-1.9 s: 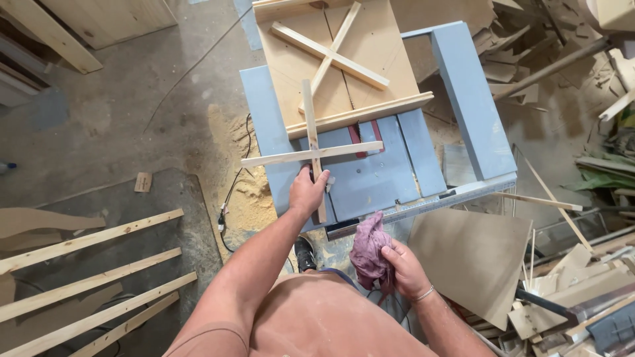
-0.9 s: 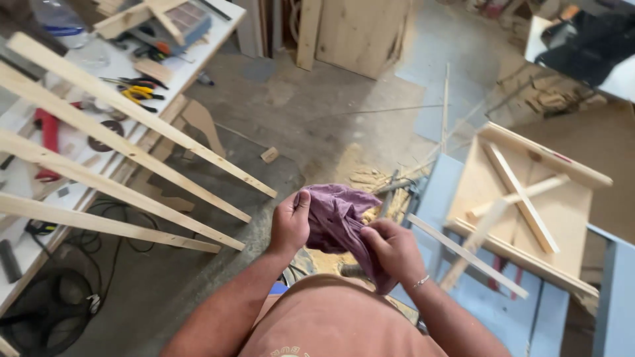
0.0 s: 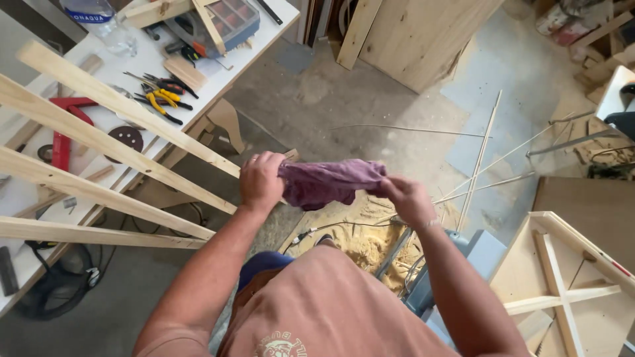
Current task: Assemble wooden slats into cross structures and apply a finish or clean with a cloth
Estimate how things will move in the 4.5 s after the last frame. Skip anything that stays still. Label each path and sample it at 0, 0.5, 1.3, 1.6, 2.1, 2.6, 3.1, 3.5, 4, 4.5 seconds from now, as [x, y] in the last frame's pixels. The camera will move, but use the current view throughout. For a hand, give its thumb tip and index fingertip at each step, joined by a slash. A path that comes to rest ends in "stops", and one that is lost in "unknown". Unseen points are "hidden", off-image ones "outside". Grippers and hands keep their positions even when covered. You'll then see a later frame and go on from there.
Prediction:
purple cloth: [330, 181] [343, 149] [327, 138] [335, 148] [365, 115] [378, 156] [427, 198] [442, 203] [429, 192] [420, 175]
clear plastic water bottle: [99, 22] [99, 22] [101, 2] outside [282, 63] [375, 202] [403, 237] [411, 225] [404, 212] [394, 190]
blue bottle cap: hidden outside outside outside outside [382, 104] [463, 198] [446, 163] [404, 135] [357, 86]
left hand: [279, 168]/[283, 163] [319, 153]/[340, 160] outside outside [262, 52]/[252, 30] [367, 193]/[356, 161] [424, 239]/[386, 209] [401, 197]/[435, 200] [392, 181]/[410, 173] [384, 138]/[396, 112]
right hand: [376, 184]/[372, 183] [364, 191]/[370, 139] [344, 126]/[335, 128] [368, 127]/[354, 131] [400, 86]/[381, 83] [412, 197]/[355, 172] [444, 260]/[400, 198] [432, 248]/[419, 193] [420, 230]/[407, 181] [407, 208]/[406, 164]

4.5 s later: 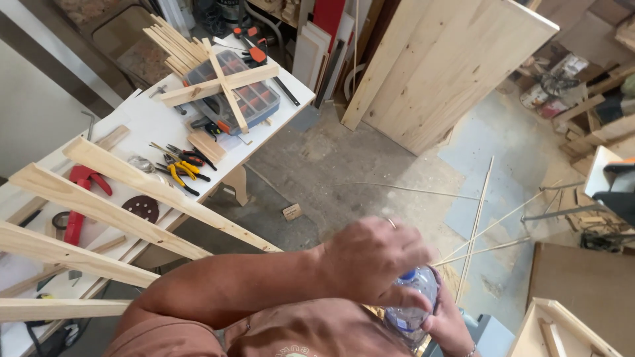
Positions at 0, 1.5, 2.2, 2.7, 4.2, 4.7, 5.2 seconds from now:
purple cloth: [436, 283] [386, 231] [404, 230] [413, 232] [432, 226] [433, 225] [445, 231]
clear plastic water bottle: [412, 300] [351, 187] [375, 234] [415, 258] [452, 260] [455, 263] [436, 271]
blue bottle cap: [407, 274] [210, 151] stops
left hand: [426, 309]/[427, 260] [354, 252]/[346, 221] [350, 260]/[348, 233] [375, 267]/[365, 243] [402, 270]/[390, 244] [405, 270]/[391, 249] [389, 280]/[389, 249]
right hand: [426, 322]/[420, 264] [353, 242]/[379, 207] [431, 227]/[403, 208] [427, 229]/[407, 214] [457, 230]/[429, 210] [447, 231]/[430, 215] [478, 219]/[458, 232]

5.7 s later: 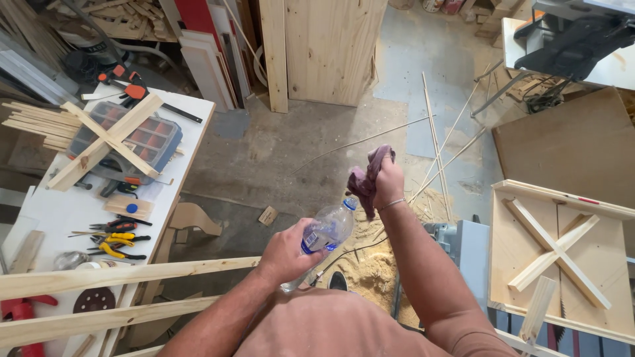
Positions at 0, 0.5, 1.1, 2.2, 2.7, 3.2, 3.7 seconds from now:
clear plastic water bottle: [323, 236] [336, 216] [341, 216] [330, 226] [340, 226] [327, 219] [140, 207]
left hand: [326, 254]/[317, 225] [338, 227]/[323, 208] [338, 228]/[323, 214] [335, 237]/[320, 216] [342, 234]/[326, 219] [336, 231]/[330, 204] [224, 198]/[205, 194]
right hand: [384, 146]/[368, 157] [391, 158]/[360, 156] [382, 166]/[352, 168] [383, 162]/[356, 158] [384, 163]/[358, 161] [377, 141]/[375, 167] [373, 183]/[380, 178]

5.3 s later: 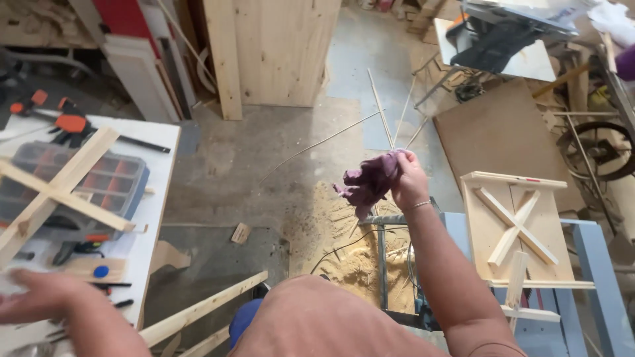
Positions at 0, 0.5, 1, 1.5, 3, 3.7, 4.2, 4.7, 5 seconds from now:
purple cloth: [370, 181] [369, 208] [384, 215] [385, 240] [372, 210] [349, 202] [359, 212] [364, 206] [315, 236]
clear plastic water bottle: [8, 288] outside outside outside outside outside outside outside outside
blue bottle cap: [100, 271] [100, 271] [100, 271] [100, 271] hidden outside outside hidden hidden
left hand: [43, 265]/[28, 280] [345, 190]/[375, 187] [391, 210]/[390, 214] [365, 217]/[371, 221] [97, 262]/[85, 266] outside outside outside [277, 219]/[298, 211]
right hand: [399, 152]/[396, 152] [396, 200]/[395, 180] [405, 206]/[396, 202] [392, 231]/[380, 218] [386, 172]/[363, 193] [353, 180]/[347, 197] [364, 186]/[363, 197] [380, 186]/[366, 191] [333, 215]/[324, 196]

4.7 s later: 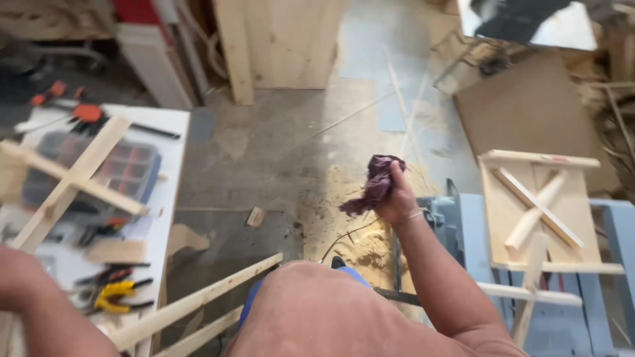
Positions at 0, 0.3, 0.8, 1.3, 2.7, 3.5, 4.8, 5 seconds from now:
purple cloth: [377, 183] [327, 214] [361, 209] [391, 181] [440, 181] [393, 248] outside outside
clear plastic water bottle: [22, 272] [41, 270] [41, 270] [41, 270] [41, 270] [41, 270] hidden hidden
left hand: [34, 247]/[22, 242] [289, 196]/[310, 189] [374, 211]/[366, 200] [419, 169]/[418, 190] [459, 185]/[437, 159] [389, 258]/[394, 227] outside outside
right hand: [393, 163]/[379, 169] [344, 192]/[335, 173] [374, 196]/[355, 196] [412, 171]/[378, 193] [435, 180]/[430, 173] [396, 258]/[395, 245] outside outside

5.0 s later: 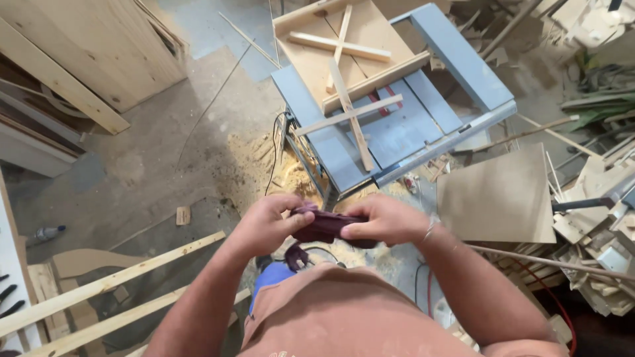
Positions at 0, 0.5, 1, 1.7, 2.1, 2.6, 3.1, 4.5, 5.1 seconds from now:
purple cloth: [322, 227] [358, 182] [403, 150] [444, 111] [419, 120] [416, 126] [409, 139] [366, 140] [369, 140]
wooden slat cross: [351, 114] [351, 114] [351, 114] [356, 113] [317, 149] [312, 162] [324, 163] [343, 141] [340, 144]
small white crumpled scrap: hidden hidden hidden [367, 141] [367, 141] [367, 141] [387, 123] [408, 91] [408, 91]
left hand: [313, 217]/[303, 220] [317, 139]/[345, 152] [404, 131]/[402, 139] [345, 125]/[342, 117] [313, 163]/[307, 156] [310, 177]/[302, 172] [323, 177]/[316, 173] [349, 154]/[324, 127] [335, 158]/[322, 132]
right hand: [342, 230]/[339, 224] [380, 174]/[364, 154] [435, 129]/[400, 128] [438, 105]/[426, 111] [385, 132]/[383, 125] [380, 128]/[386, 129] [388, 116]/[398, 122] [357, 149]/[359, 146] [355, 151]/[355, 147]

